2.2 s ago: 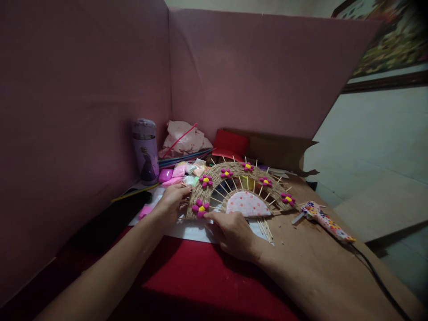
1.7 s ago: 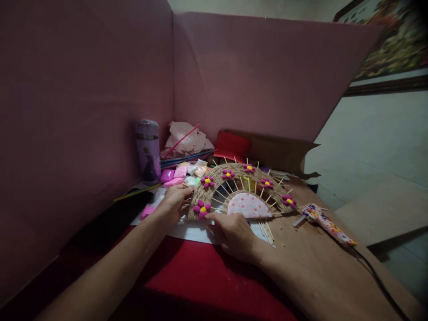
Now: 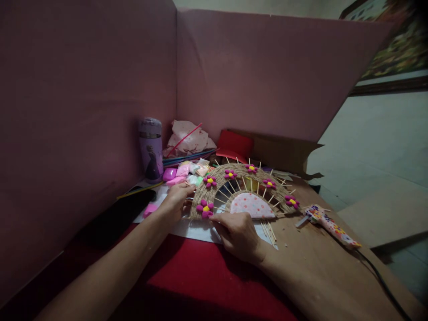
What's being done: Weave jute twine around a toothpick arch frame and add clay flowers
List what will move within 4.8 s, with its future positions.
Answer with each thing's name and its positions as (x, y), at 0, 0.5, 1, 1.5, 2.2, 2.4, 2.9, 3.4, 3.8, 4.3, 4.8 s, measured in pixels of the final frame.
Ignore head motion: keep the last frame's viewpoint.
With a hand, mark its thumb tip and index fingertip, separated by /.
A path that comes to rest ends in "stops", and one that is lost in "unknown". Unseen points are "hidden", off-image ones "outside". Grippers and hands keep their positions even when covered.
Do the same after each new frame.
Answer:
right hand: (216, 223)/(209, 222) (216, 225)/(209, 220) (217, 221)/(210, 219) (215, 225)/(208, 221) (213, 215)/(212, 215) (214, 215)/(213, 214) (213, 216)/(213, 215) (214, 215)/(214, 215) (213, 214)/(214, 216) (219, 216)/(219, 217) (217, 218)/(215, 217)

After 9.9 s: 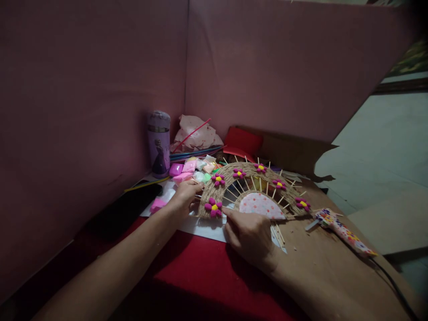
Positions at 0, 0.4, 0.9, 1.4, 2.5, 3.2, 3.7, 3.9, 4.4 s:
long wooden toothpick: hidden hidden hidden hidden (296, 175) (326, 184) (295, 244) (246, 240) (230, 228)
right hand: (228, 220)/(220, 210) (227, 219)/(219, 207) (274, 195)/(270, 190) (317, 197)/(316, 201) (314, 186)/(301, 183) (358, 193)/(341, 192) (306, 268)/(286, 247) (272, 261)/(256, 262) (220, 229)/(212, 229)

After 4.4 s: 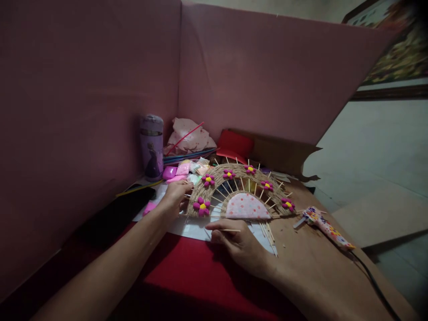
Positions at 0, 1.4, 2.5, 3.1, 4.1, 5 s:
long wooden toothpick: (223, 230) (226, 215) (223, 218) (222, 218) (224, 222) (225, 220)
right hand: (214, 231)/(206, 232) (216, 214)/(212, 215) (215, 217)/(210, 217) (215, 217)/(210, 220) stops

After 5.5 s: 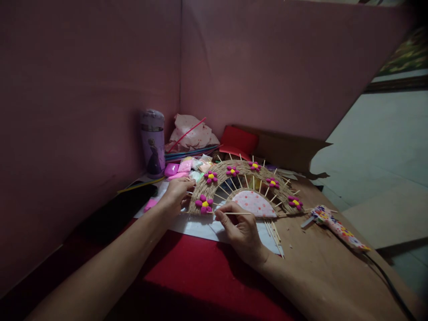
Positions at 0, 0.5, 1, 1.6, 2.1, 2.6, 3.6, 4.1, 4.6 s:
long wooden toothpick: (229, 213) (232, 208) (235, 207) (233, 205) (234, 204) (234, 203) (234, 202) (236, 205) (234, 208)
right hand: (218, 212)/(217, 218) (221, 206)/(221, 212) (222, 207)/(222, 210) (223, 203)/(223, 207) (224, 201)/(225, 204) (224, 200)/(225, 204) (226, 199)/(227, 202) (225, 202)/(226, 207) (222, 205)/(222, 209)

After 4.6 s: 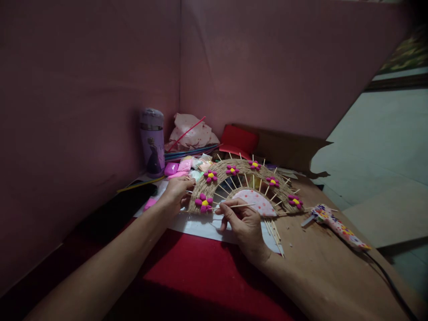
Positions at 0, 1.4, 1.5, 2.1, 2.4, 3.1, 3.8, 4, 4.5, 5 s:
right hand: (222, 204)/(222, 207) (221, 204)/(221, 208) (222, 205)/(222, 209) (221, 206)/(220, 209) (222, 207)/(221, 211) (221, 206)/(221, 210) (221, 207)/(221, 211) (221, 207)/(221, 211) (221, 207)/(220, 212) (219, 211)/(218, 217)

